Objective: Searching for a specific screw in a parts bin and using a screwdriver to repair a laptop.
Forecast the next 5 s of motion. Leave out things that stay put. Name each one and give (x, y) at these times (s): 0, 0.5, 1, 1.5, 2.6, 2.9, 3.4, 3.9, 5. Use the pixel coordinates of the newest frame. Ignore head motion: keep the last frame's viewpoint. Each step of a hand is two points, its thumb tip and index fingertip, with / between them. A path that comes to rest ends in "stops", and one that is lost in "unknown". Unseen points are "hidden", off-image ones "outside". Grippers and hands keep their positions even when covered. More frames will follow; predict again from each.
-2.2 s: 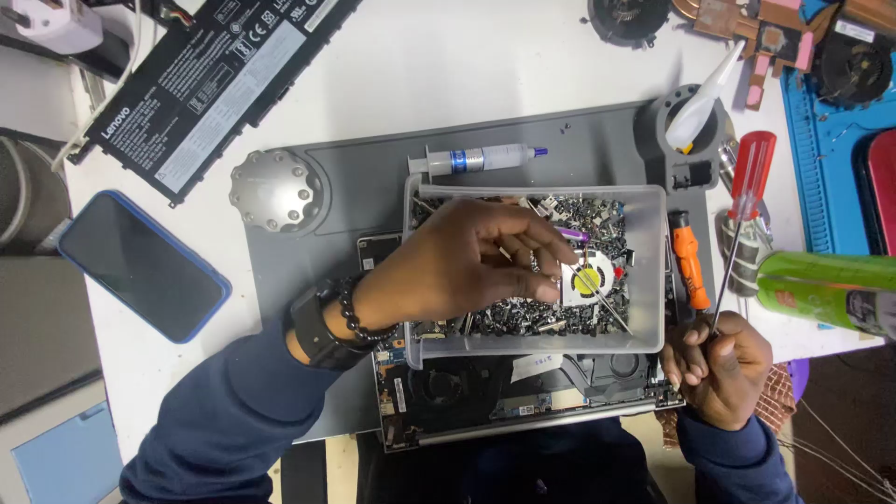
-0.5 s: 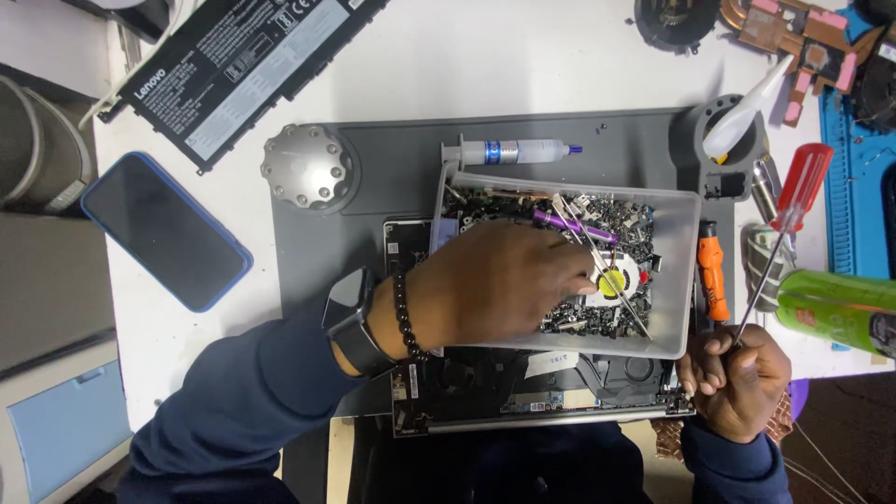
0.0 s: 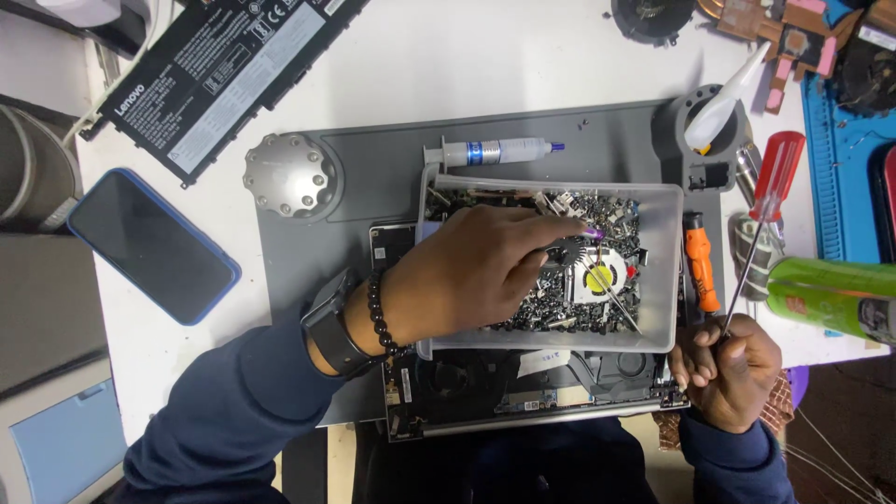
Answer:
red-handled screwdriver: (766, 211) (769, 211) (767, 212) (766, 213) (764, 215) (764, 215) (761, 215) (764, 210) (785, 209)
gray plastic gear: (563, 256) (561, 254) (556, 257) (564, 261) (564, 277) (569, 289) (558, 293) stops
left hand: (541, 256)/(584, 224) (548, 254)/(584, 224) (558, 254)/(574, 237) (563, 263)/(567, 251) (571, 264)/(594, 247) (589, 298)/(639, 243) (448, 264)/(495, 220) (459, 331)/(546, 328) (548, 324)/(547, 320)

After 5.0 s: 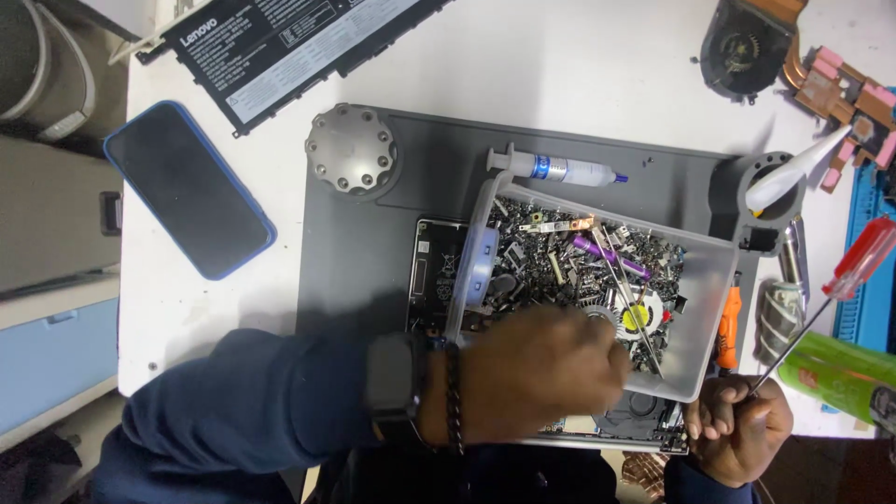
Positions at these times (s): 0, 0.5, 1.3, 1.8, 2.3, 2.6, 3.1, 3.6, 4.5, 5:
red-handled screwdriver: (837, 291) (840, 288) (834, 296) (833, 297) (825, 295) (814, 297) stops
left hand: (588, 355)/(589, 352) (581, 337)/(576, 384) (539, 244)/(558, 263) (546, 242)/(526, 266) (520, 253)/(517, 264) (500, 239)/(515, 264) (510, 248)/(520, 261) (539, 244)/(542, 274) (647, 282)/(644, 282) (628, 259)/(638, 259)

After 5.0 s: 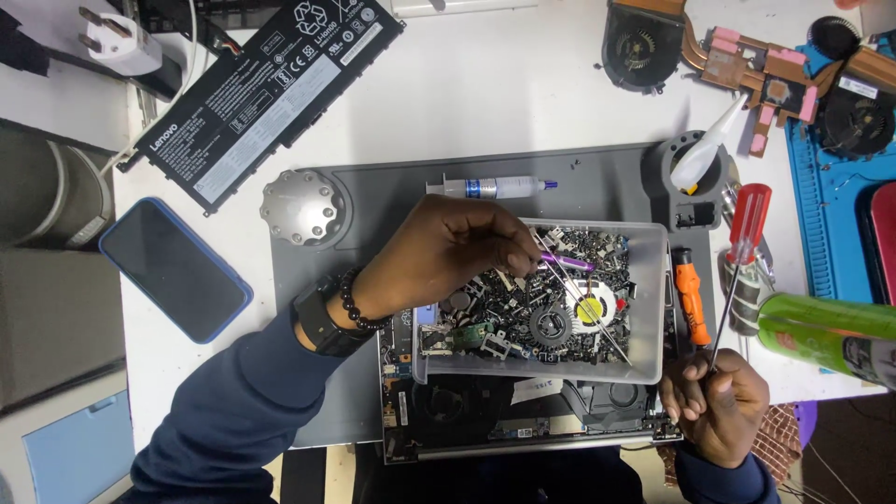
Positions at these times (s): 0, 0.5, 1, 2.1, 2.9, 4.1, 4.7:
red-handled screwdriver: (741, 258) (741, 258) (743, 258) (462, 303) (390, 243) stops
left hand: (526, 256)/(535, 254) (525, 254)/(531, 255) (536, 258)/(537, 244) (499, 397)/(526, 448) (388, 299)/(422, 305) (372, 305)/(405, 328) (370, 302)/(408, 323)
right hand: (723, 384)/(690, 378) (723, 384)/(692, 379) (723, 382)/(691, 378) outside (479, 289)/(447, 262) (514, 265)/(432, 232) (531, 288)/(526, 257)

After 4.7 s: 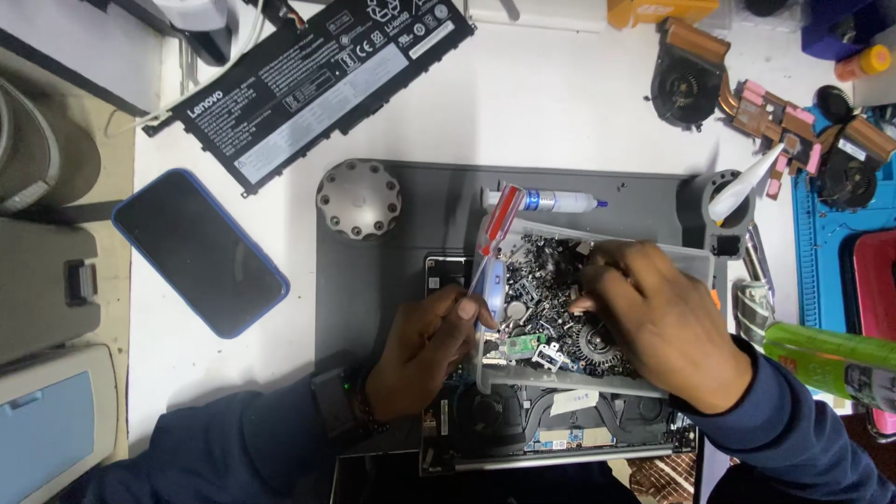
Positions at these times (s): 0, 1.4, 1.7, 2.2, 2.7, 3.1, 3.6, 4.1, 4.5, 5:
left hand: (469, 307)/(492, 330) (461, 302)/(496, 329) (457, 301)/(493, 324) (468, 306)/(490, 330) (467, 306)/(493, 329) (467, 306)/(493, 328) (452, 299)/(492, 320) stops
right hand: (596, 303)/(597, 272) (580, 291)/(539, 274) (573, 279)/(540, 253) (557, 284)/(520, 252) (562, 283)/(520, 262) (576, 288)/(522, 253) (594, 310)/(579, 309) (575, 319)/(576, 313) (578, 312)/(555, 310) (587, 318)/(572, 290)

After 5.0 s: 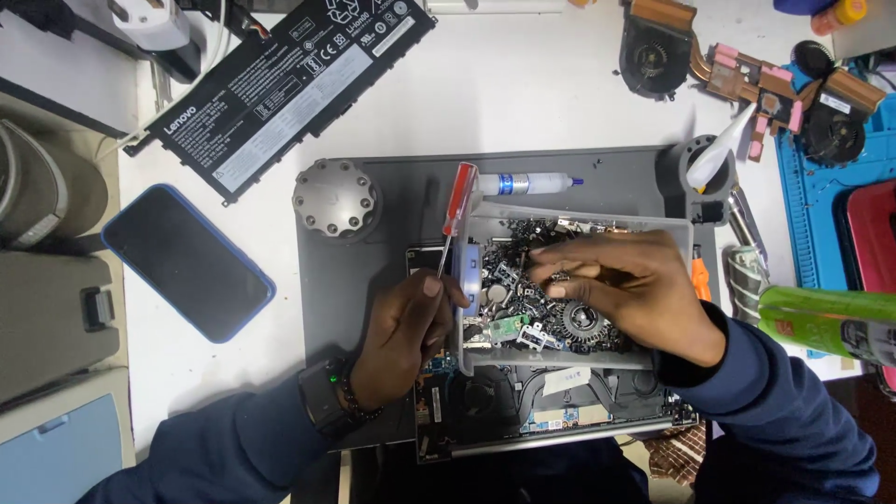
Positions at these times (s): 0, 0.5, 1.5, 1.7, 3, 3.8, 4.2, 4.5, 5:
pinch of small screws: (559, 277) (559, 268) (580, 257) hidden hidden (557, 282) (554, 275) (556, 263) (563, 270)
right hand: (555, 292)/(536, 265) (558, 276)/(529, 255) (585, 259)/(582, 303) (563, 276)/(557, 283) (537, 288)/(543, 298) (552, 306)/(539, 228) (554, 298)/(543, 224) (564, 266)/(545, 223) (559, 282)/(546, 268)

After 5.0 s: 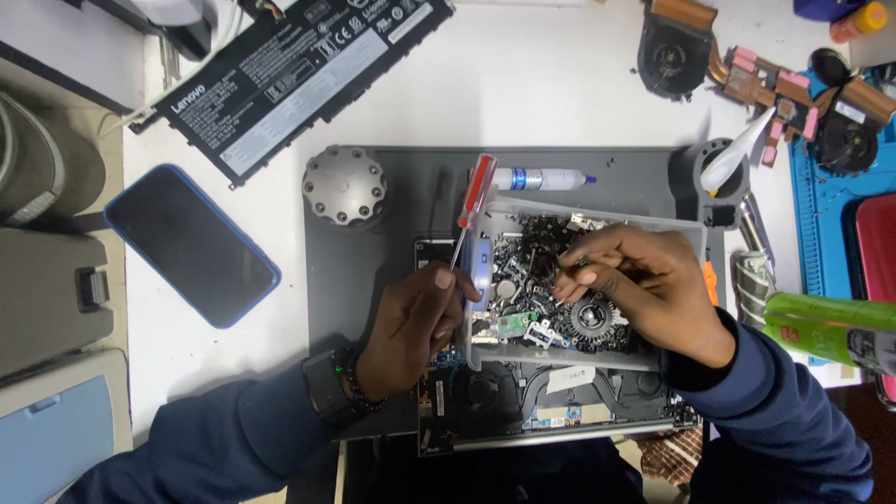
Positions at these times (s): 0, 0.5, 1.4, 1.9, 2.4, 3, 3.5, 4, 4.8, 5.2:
red-handled screwdriver: (466, 224) (466, 222) (464, 221) (463, 221) (464, 221) (464, 219) (464, 219) (456, 229) (478, 247) (477, 242)
clear plastic bin of screws and parts: (584, 286) (584, 286) (584, 286) (584, 286) (584, 286) (584, 286) (584, 286) (590, 285) (575, 304) (575, 304)
pinch of small screws: (580, 265) (584, 251) (573, 270) (567, 280) (570, 270) (578, 269) (583, 273) (569, 274) (509, 313) (503, 311)
left hand: (438, 276)/(477, 297) (438, 274)/(479, 295) (438, 274)/(474, 294) (439, 274)/(476, 295) (436, 274)/(476, 292) (441, 277)/(469, 305) (443, 276)/(474, 300) (467, 287)/(438, 318) (491, 316)/(501, 303) (486, 317)/(491, 290)
right hand: (575, 276)/(562, 262) (581, 258)/(571, 250) (593, 257)/(575, 279) (563, 296)/(566, 275) (579, 282)/(566, 248) (584, 274)/(578, 251) (582, 271)/(578, 268) (577, 282)/(574, 258) (527, 329)/(528, 306) (527, 321)/(516, 310)

